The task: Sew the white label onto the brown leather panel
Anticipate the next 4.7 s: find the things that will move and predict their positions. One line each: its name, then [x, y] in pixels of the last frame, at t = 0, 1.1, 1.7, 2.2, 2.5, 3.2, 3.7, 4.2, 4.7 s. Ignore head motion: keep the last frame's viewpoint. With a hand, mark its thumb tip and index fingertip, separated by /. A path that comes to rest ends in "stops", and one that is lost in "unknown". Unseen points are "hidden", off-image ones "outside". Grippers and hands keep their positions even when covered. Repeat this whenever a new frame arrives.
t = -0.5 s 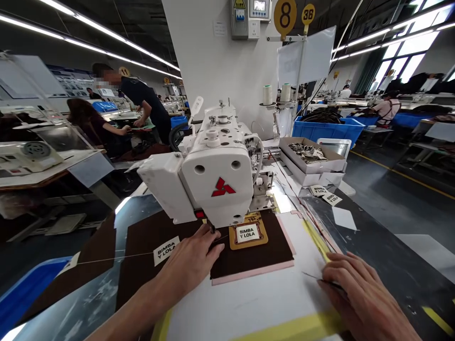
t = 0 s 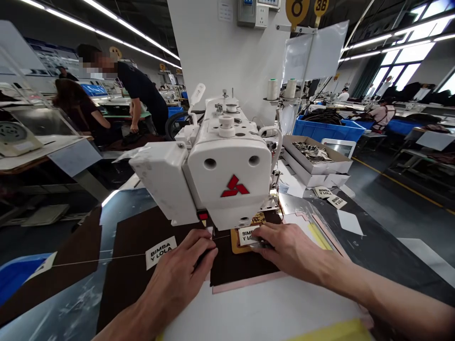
metal thread snips: [263, 243] [256, 237] [250, 248] [232, 250] [245, 255] hidden hidden hidden hidden
brown leather panel with sewn label: [151, 260] [153, 262] [149, 268] [161, 270] [160, 269] stops
left hand: [212, 251]/[215, 251] [223, 254]/[230, 244] [213, 248]/[210, 257] [216, 260]/[210, 274] [198, 265]/[186, 281] [224, 270]/[232, 247] [229, 269]/[233, 246] [226, 270]/[232, 249] [226, 266]/[233, 247]
right hand: [259, 249]/[255, 239] [252, 243]/[256, 234] [253, 254]/[252, 245] [239, 253]/[239, 257] [251, 260]/[250, 256] [256, 236]/[258, 242] [252, 234]/[255, 239] stops

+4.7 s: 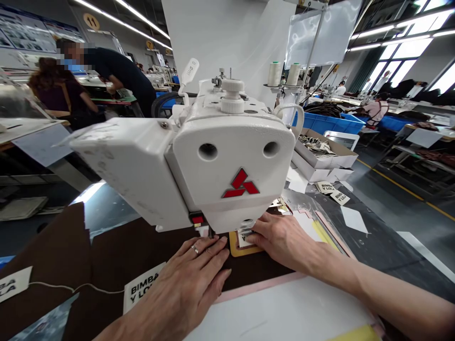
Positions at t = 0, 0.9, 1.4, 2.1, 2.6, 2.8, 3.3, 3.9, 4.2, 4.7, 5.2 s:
metal thread snips: hidden hidden hidden hidden hidden hidden [265, 226] [248, 233] [249, 241] [269, 226] [298, 231]
left hand: [224, 272]/[231, 250] [224, 272]/[231, 250] [223, 272]/[231, 251] [224, 272]/[232, 250] [227, 263]/[236, 248] [232, 251]/[238, 242] [234, 250]/[236, 253] [223, 252]/[227, 251] [236, 247]/[239, 246] [231, 254]/[234, 247] [239, 270]/[243, 244]
right hand: [250, 233]/[255, 236] [252, 234]/[257, 238] [253, 234]/[257, 239] [247, 238]/[250, 239] [250, 238]/[247, 238] [252, 237]/[248, 235] [258, 234]/[254, 222] [247, 239]/[243, 236] [247, 251]/[238, 244] [270, 234]/[269, 231] [247, 230]/[251, 239]

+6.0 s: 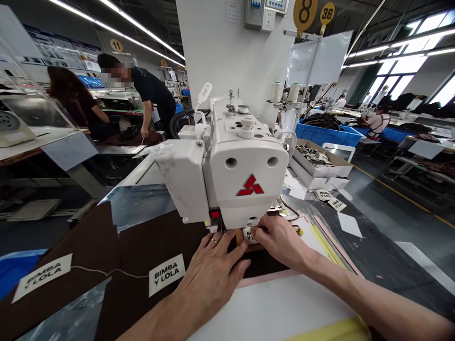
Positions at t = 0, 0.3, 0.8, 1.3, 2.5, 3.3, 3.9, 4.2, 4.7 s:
brown leather panel with sewn label: [162, 270] [162, 270] [162, 270] [162, 270] [162, 270] [162, 270] [166, 273] [154, 277] [167, 265]
left hand: [241, 260]/[250, 241] [240, 258]/[246, 243] [238, 257]/[244, 241] [238, 256]/[245, 241] [240, 238]/[241, 248] [248, 242]/[238, 259] [208, 294]/[216, 256] [183, 300]/[195, 258] [242, 269]/[248, 242]
right hand: [256, 230]/[262, 241] [254, 238]/[252, 241] [256, 234]/[255, 240] [252, 236]/[253, 238] [255, 234]/[254, 240] [261, 243]/[261, 250] [263, 243]/[262, 249] [260, 246]/[259, 245] [256, 254]/[251, 243]

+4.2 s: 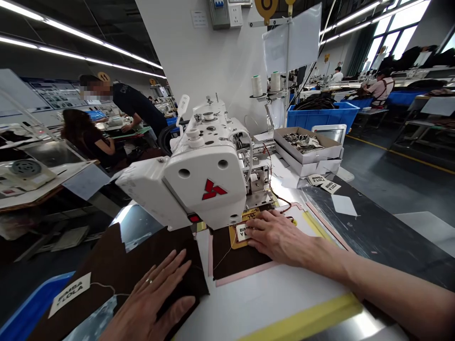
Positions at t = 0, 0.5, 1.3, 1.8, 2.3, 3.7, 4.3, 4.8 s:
brown leather panel with sewn label: [156, 282] [164, 267] stops
left hand: [187, 298]/[193, 261] [237, 264]/[241, 239] [234, 268]/[236, 239] [232, 268]/[236, 240] [234, 270]/[239, 237] [238, 263]/[241, 235] [228, 265]/[236, 240] [228, 265]/[233, 240]
right hand: [251, 241]/[251, 240] [246, 249]/[243, 239] [246, 256]/[242, 238] [247, 257]/[243, 240] [246, 259]/[241, 240] [247, 238]/[244, 236] [247, 249]/[241, 238] [248, 254]/[239, 237]

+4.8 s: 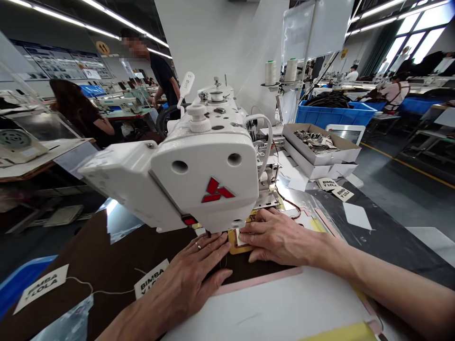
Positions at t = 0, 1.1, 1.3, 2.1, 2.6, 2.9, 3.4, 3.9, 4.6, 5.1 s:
white Bimba y Lola label: [242, 236] [241, 237] [241, 238] [241, 237] [241, 238] [241, 237] [241, 238] [244, 230] [225, 239] [225, 239]
left hand: [223, 271]/[231, 244] [222, 270]/[230, 246] [222, 270]/[230, 246] [221, 269]/[230, 245] [222, 270]/[229, 246] [222, 270]/[229, 247] [222, 268]/[231, 247] [219, 262]/[226, 238] [209, 266]/[215, 240] [205, 276]/[212, 248]
right hand: [248, 264]/[238, 241] [248, 264]/[238, 244] [247, 264]/[237, 244] [249, 263]/[239, 244] [248, 261]/[238, 244] [248, 261]/[240, 244] [249, 262]/[240, 245] [256, 237]/[252, 233] [286, 238]/[285, 240] [290, 231]/[287, 234]

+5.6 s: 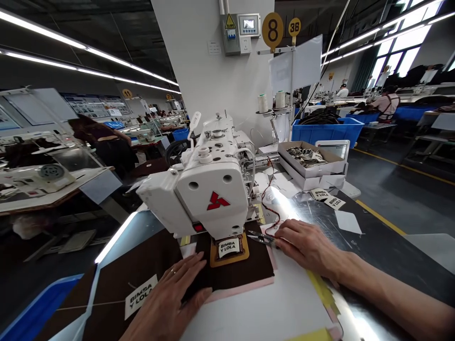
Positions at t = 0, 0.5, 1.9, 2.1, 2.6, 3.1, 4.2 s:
left hand: [201, 290]/[203, 260] [200, 278]/[208, 273] [198, 287]/[207, 273] [199, 288]/[207, 273] [205, 291]/[208, 271] [204, 291]/[206, 272] [202, 288]/[205, 272]
right hand: [279, 242]/[276, 241] [277, 242]/[276, 240] [282, 243]/[283, 243] [282, 243]/[281, 242] [283, 240]/[283, 241] [284, 239]/[284, 239] [286, 238]/[286, 238]

